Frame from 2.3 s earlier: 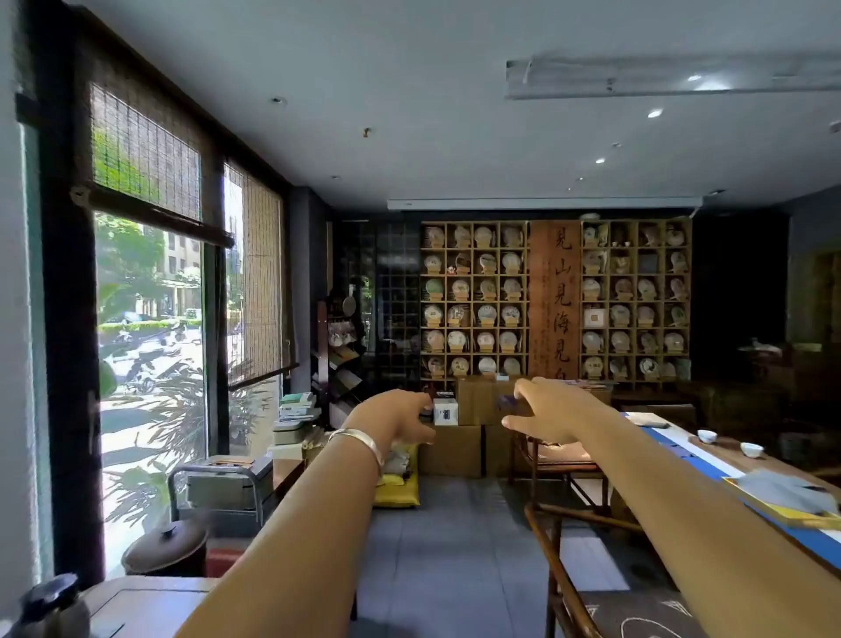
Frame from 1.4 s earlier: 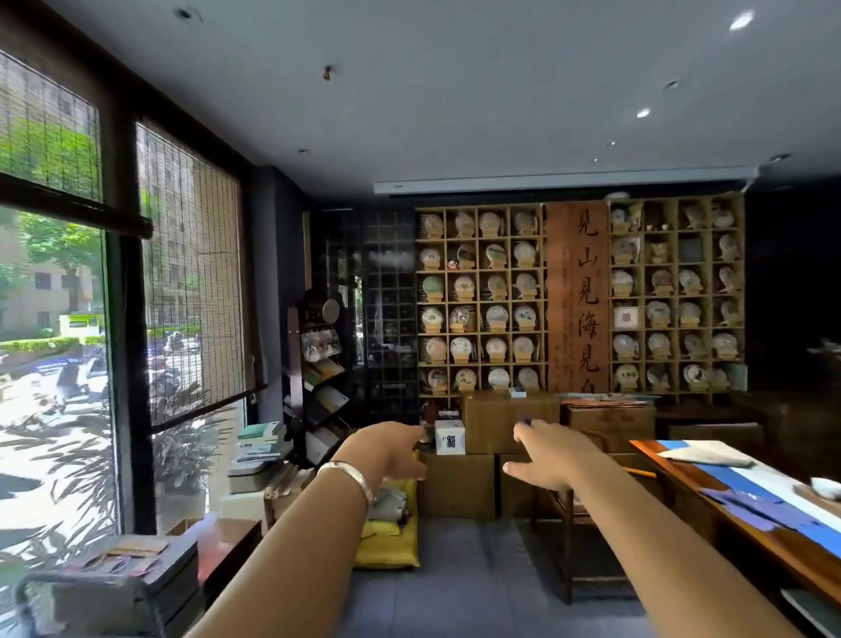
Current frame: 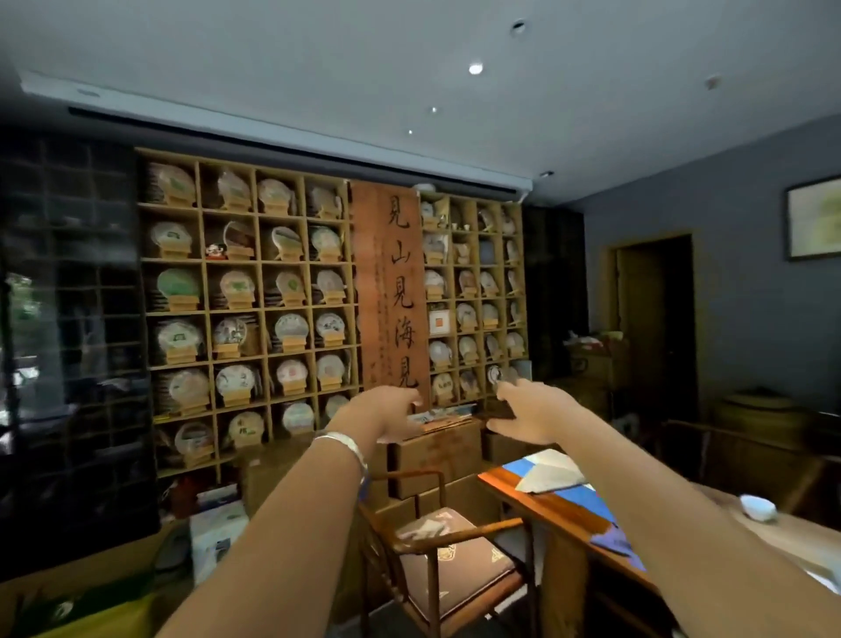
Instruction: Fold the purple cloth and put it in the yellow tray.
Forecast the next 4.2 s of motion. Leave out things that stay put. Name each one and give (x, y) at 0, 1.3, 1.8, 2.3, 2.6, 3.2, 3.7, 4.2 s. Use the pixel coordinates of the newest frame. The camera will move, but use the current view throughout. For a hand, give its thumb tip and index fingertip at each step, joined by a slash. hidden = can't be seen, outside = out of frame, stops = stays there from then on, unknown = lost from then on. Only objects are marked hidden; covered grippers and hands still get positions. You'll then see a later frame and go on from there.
purple cloth with gold embroidery: (618, 543) (618, 543) (618, 543) (618, 543) (618, 543) (655, 552) (653, 543) (669, 487)
left hand: (425, 424)/(421, 402) (631, 393)/(637, 385) (655, 407)/(658, 404) (645, 485)/(649, 486) (647, 521)/(650, 522) (643, 525)/(642, 522) (634, 512)/(628, 515) (654, 468)/(651, 470)
right hand: (483, 423)/(494, 391) (669, 393)/(687, 382) (676, 407)/(686, 399) (672, 492)/(679, 491) (680, 531)/(686, 531) (687, 535)/(694, 536) (702, 529)/(705, 531) (730, 489)/(729, 494)

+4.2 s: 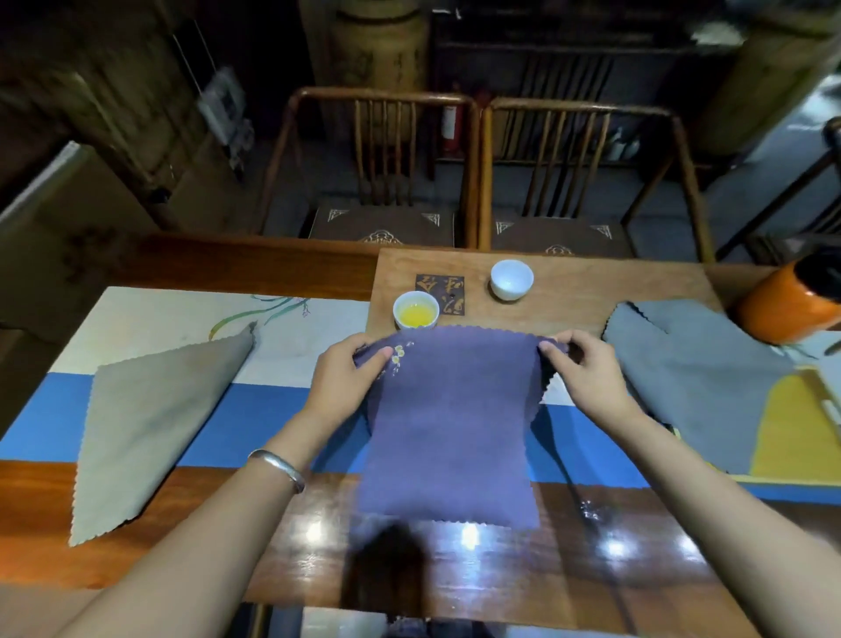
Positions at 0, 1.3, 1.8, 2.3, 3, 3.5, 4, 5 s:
purple cloth with gold embroidery: (453, 424) (469, 477) (469, 461) (472, 457) (469, 458) (470, 461) (470, 492) (470, 473)
left hand: (387, 350)/(384, 362) (391, 464)/(382, 482) (398, 412)/(392, 427) (401, 404)/(395, 415) (408, 467)/(398, 457) (396, 497)/(397, 500) (388, 516)/(385, 520) (418, 505)/(417, 493)
right hand: (545, 344)/(548, 359) (553, 490)/(557, 507) (536, 426)/(541, 438) (540, 422)/(544, 432) (546, 477)/(554, 481) (545, 516)/(544, 506) (564, 539)/(565, 544) (532, 507)/(539, 495)

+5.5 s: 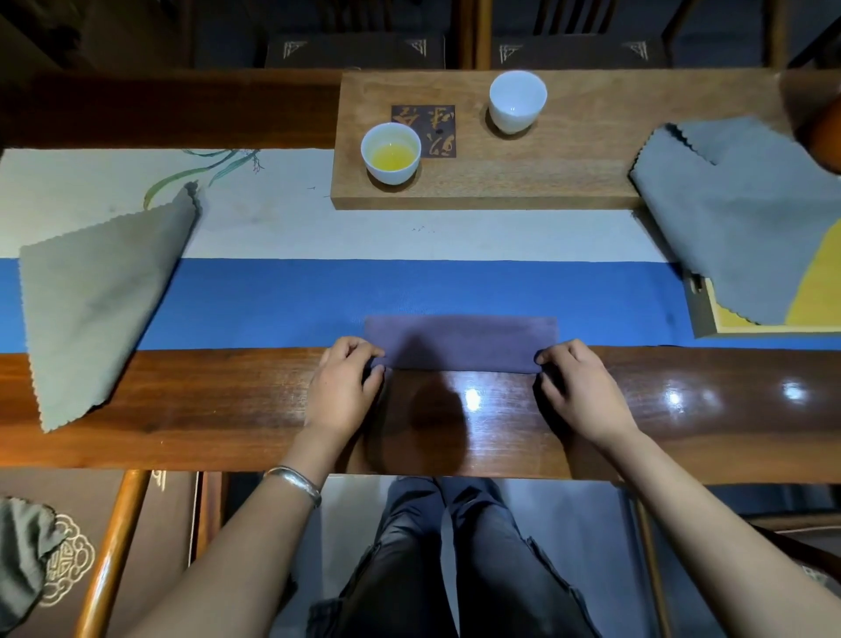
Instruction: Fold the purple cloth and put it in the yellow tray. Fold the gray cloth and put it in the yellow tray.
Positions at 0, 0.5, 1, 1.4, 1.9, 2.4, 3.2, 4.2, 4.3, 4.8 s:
purple cloth with gold embroidery: (461, 343) (459, 342) (464, 341) (520, 343) (511, 345) (521, 346) (815, 294) (840, 238) (839, 235) outside
left hand: (377, 368)/(378, 352) (373, 342)/(368, 341) (433, 333)/(423, 307) (501, 328)/(498, 308) (482, 341)/(456, 337) (505, 338)/(507, 336) (788, 273)/(776, 276) (816, 229)/(803, 236) (815, 224)/(799, 232) (781, 208)/(776, 222)
right hand: (546, 375)/(541, 359) (528, 365)/(534, 356) (474, 331)/(464, 327) (529, 337)/(532, 356) (544, 340)/(559, 357) (556, 342)/(570, 355) outside outside outside outside

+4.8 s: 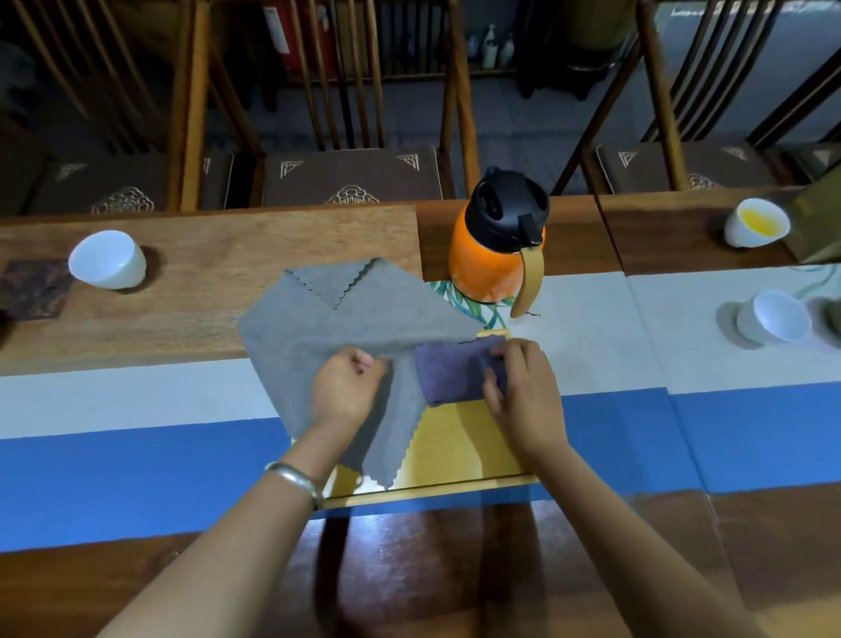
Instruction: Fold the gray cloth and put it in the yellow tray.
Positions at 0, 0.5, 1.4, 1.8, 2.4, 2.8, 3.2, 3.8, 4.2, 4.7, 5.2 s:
gray cloth with zigzag edges: (352, 349) (357, 355) (278, 370) (205, 378) outside outside outside outside outside outside (69, 535)
left hand: (381, 355)/(371, 371) (317, 365)/(270, 362) (184, 348)/(172, 323) (110, 402)/(109, 381) outside outside outside outside outside outside outside
right hand: (490, 372)/(498, 358) (421, 408)/(425, 364) (374, 417)/(393, 395) (132, 485)/(168, 438) outside outside outside outside outside (87, 586)/(75, 609) (160, 476)/(170, 491)

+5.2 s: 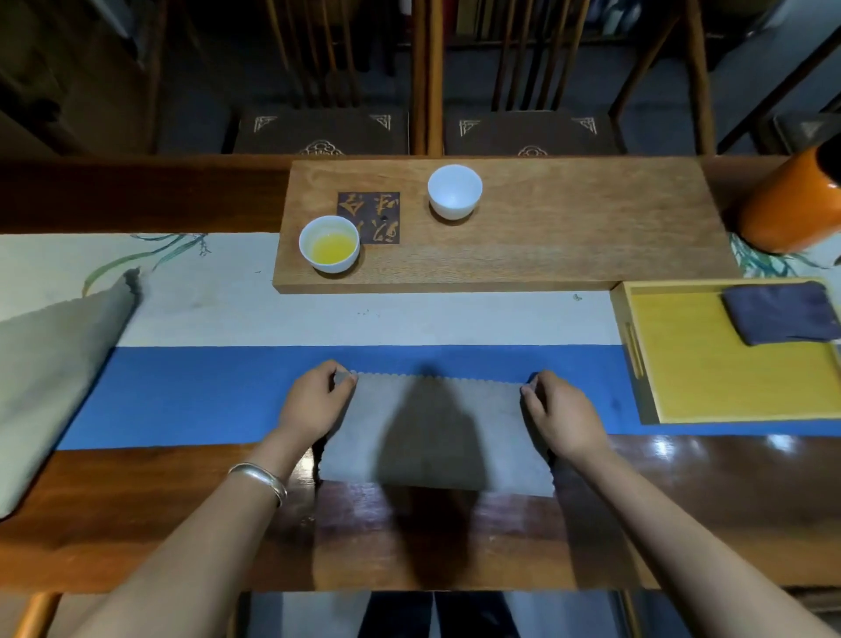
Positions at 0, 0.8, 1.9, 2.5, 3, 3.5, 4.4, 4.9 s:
gray cloth with zigzag edges: (438, 431) (436, 434) (429, 469) (434, 445) (430, 444) (429, 443) (499, 444) (503, 452)
left hand: (350, 372)/(346, 385) (346, 504)/(351, 480) (343, 524)/(349, 506) (332, 419)/(320, 442) (290, 418)/(294, 443) (337, 443)/(311, 445) (437, 427)/(444, 433) (476, 444)/(451, 479)
right hand: (526, 386)/(536, 400) (527, 513)/(530, 481) (533, 471)/(542, 483) (533, 424)/(545, 439) (550, 434)/(553, 436) (427, 463)/(435, 431) (514, 462)/(516, 453) (547, 470)/(543, 501)

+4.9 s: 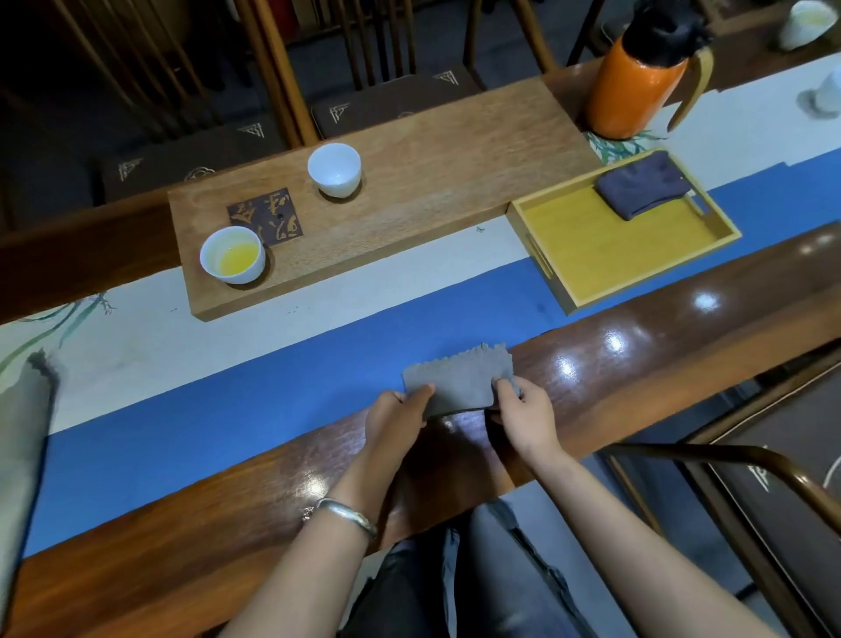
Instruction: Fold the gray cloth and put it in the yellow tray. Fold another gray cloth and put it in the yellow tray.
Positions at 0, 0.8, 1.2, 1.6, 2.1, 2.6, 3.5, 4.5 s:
gray cloth with zigzag edges: (457, 380) (467, 365) (508, 335) (587, 262) (586, 201) (568, 208) (583, 200) hidden
left hand: (431, 382)/(419, 419) (440, 356)/(453, 352) (464, 327)/(457, 329) (548, 264)/(538, 268) (553, 213)/(550, 214) (537, 209)/(531, 218) (491, 231)/(475, 237) outside
right hand: (499, 381)/(504, 407) (498, 362)/(488, 370) (542, 332)/(536, 331) (626, 256)/(622, 250) (616, 187)/(626, 185) (592, 195)/(601, 196) (575, 210)/(566, 200) outside

